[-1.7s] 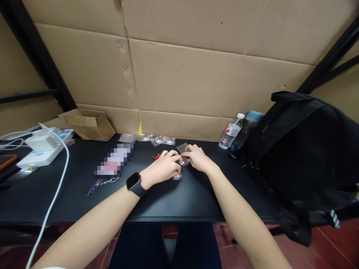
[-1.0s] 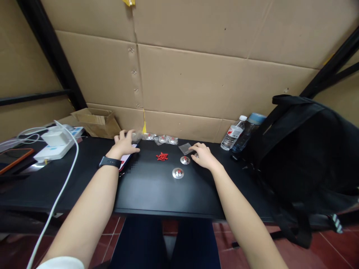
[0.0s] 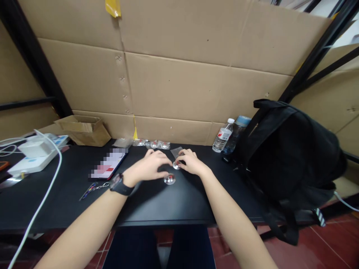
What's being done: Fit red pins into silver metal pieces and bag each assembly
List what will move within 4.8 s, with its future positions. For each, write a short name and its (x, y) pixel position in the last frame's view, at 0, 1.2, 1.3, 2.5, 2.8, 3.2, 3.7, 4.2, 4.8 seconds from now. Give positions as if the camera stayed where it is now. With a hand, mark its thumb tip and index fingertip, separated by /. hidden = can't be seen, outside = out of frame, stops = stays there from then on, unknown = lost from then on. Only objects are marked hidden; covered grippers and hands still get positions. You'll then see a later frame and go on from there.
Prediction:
silver metal disc with red pin: (169, 179) (167, 151) (169, 152) (176, 153) (184, 149) (184, 151) (184, 153) (183, 156) (182, 160)
silver metal disc with red pin: (177, 165) (173, 151) (172, 152) (180, 153) (187, 150) (184, 152) (182, 154) (187, 156) (187, 160)
small clear plastic bag: (176, 152) (176, 152) (176, 152) (176, 152) (176, 152) (174, 153) (173, 160) (178, 164) (178, 174)
left hand: (167, 170)/(169, 166) (167, 152)/(166, 153) (168, 152)/(168, 153) (169, 158)/(170, 157) (168, 162)/(169, 161) (168, 162)/(169, 162) (174, 176)/(178, 166) (173, 178)/(177, 170) (161, 182)/(170, 182)
right hand: (179, 165)/(176, 164) (176, 150)/(176, 152) (174, 151)/(175, 153) (176, 159)/(175, 148) (182, 153)/(183, 145) (180, 155)/(181, 148) (177, 158)/(177, 153) (183, 164)/(182, 154) (182, 168)/(179, 159)

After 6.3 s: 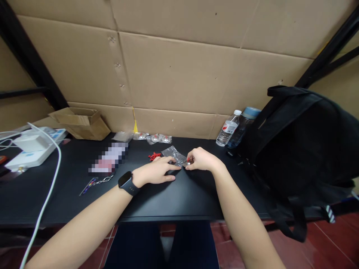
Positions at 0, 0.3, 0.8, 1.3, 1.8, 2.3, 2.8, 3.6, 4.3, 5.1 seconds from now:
silver metal disc with red pin: (188, 162) (185, 161) (178, 161) hidden hidden hidden hidden hidden hidden hidden
small clear plastic bag: (174, 155) (173, 156) (172, 155) (174, 158) (174, 157) (174, 151) (173, 157) (172, 156) (176, 150) (180, 144)
left hand: (174, 178)/(183, 169) (174, 179)/(182, 170) (173, 179)/(181, 171) (171, 175)/(180, 171) (162, 159)/(173, 156) (168, 153)/(168, 155) (166, 158)/(169, 152) (169, 158)/(168, 159) (166, 155)/(167, 155) (168, 158)/(171, 159)
right hand: (187, 169)/(188, 165) (183, 168)/(185, 165) (182, 165)/(179, 162) (178, 157)/(181, 153) (180, 152)/(178, 149) (181, 153)/(180, 154) (181, 155)/(183, 158) (177, 154)/(173, 153) unknown

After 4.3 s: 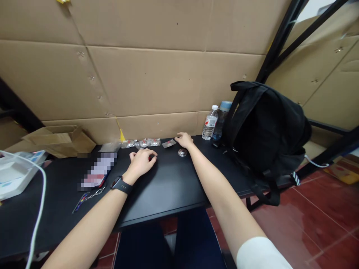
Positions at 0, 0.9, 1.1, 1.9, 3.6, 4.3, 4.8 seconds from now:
small clear plastic bag: (164, 150) (168, 144) stops
small black case: hidden hidden (180, 142) (161, 152) (214, 138) (214, 138) hidden
left hand: (155, 157)/(157, 157) (157, 159)/(160, 159) (160, 158)/(161, 149) (157, 156)/(157, 154) unknown

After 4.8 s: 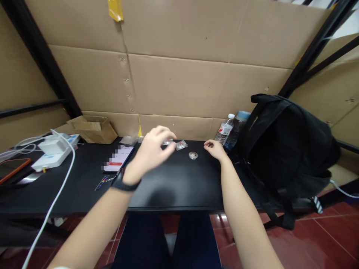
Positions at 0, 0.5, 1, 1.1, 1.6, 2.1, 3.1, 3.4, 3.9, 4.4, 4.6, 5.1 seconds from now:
small clear plastic bag: hidden hidden hidden hidden hidden hidden hidden hidden (132, 138) (132, 137) (130, 138) (179, 151)
left hand: (164, 138)/(164, 132) (132, 153)/(127, 138) (137, 148)/(132, 133) (145, 147)/(144, 139) (160, 155)/(160, 156) (160, 155)/(160, 157) (166, 154)/(166, 155) (136, 136)/(135, 131) (133, 140)/(128, 136) (128, 135)/(127, 133) (124, 133)/(123, 127) (171, 158)/(177, 155)
right hand: (205, 147)/(204, 145) (199, 149)/(199, 148) (194, 153)/(194, 150) (192, 156)/(192, 151) (192, 160)/(189, 152) stops

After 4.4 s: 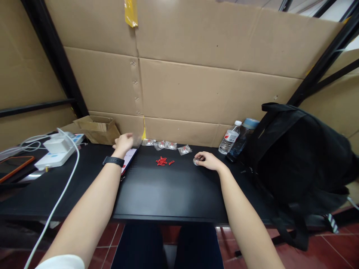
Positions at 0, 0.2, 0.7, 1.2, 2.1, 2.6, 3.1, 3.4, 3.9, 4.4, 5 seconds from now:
stack of silver metal discs: (197, 161) (197, 161) (197, 161) (197, 161) (186, 153) (185, 153) (185, 154) (185, 153) hidden hidden (198, 161)
small clear plastic bag: (137, 140) (136, 141) (186, 157) (185, 154) stops
small red pin: (172, 162) (172, 162) (173, 164) (175, 166) (178, 154) (177, 155) (176, 155) (177, 155) (180, 160) (182, 165) (183, 170)
silver metal disc: hidden hidden hidden hidden (181, 153) (180, 153) (180, 154) (180, 153) (180, 154) (182, 166) (183, 171)
left hand: (133, 138)/(132, 135) (129, 135)/(129, 129) (175, 163)/(182, 161) (174, 164)/(173, 166) (178, 152)/(178, 154) (177, 154)/(178, 155) (177, 154)/(178, 155) (177, 154)/(178, 154) (178, 152)/(179, 153) (178, 162)/(179, 160) (166, 160)/(164, 160)
right hand: (197, 163)/(195, 159) (197, 163)/(195, 159) (197, 165)/(195, 159) (199, 164)/(196, 158) (181, 160)/(182, 149) (180, 161)/(181, 149) (179, 160)/(181, 150) (178, 159)/(182, 154) (181, 156)/(181, 159) (185, 162)/(185, 164) (198, 163)/(197, 157)

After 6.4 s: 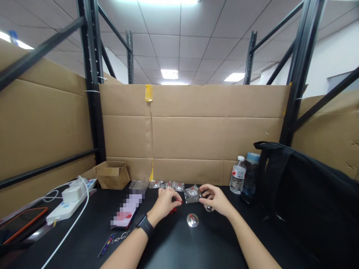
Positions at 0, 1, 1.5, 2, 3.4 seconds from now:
small red pin: (181, 202) (187, 198) hidden hidden (186, 196)
silver metal disc: (201, 194) (189, 196) (188, 197) (187, 197) (187, 194)
left hand: (182, 203)/(182, 201) (187, 197)/(187, 198) stops
right hand: (201, 201)/(200, 191) (187, 204)/(190, 198) (187, 205)/(190, 199) (186, 203)/(188, 197) (187, 199)/(188, 197)

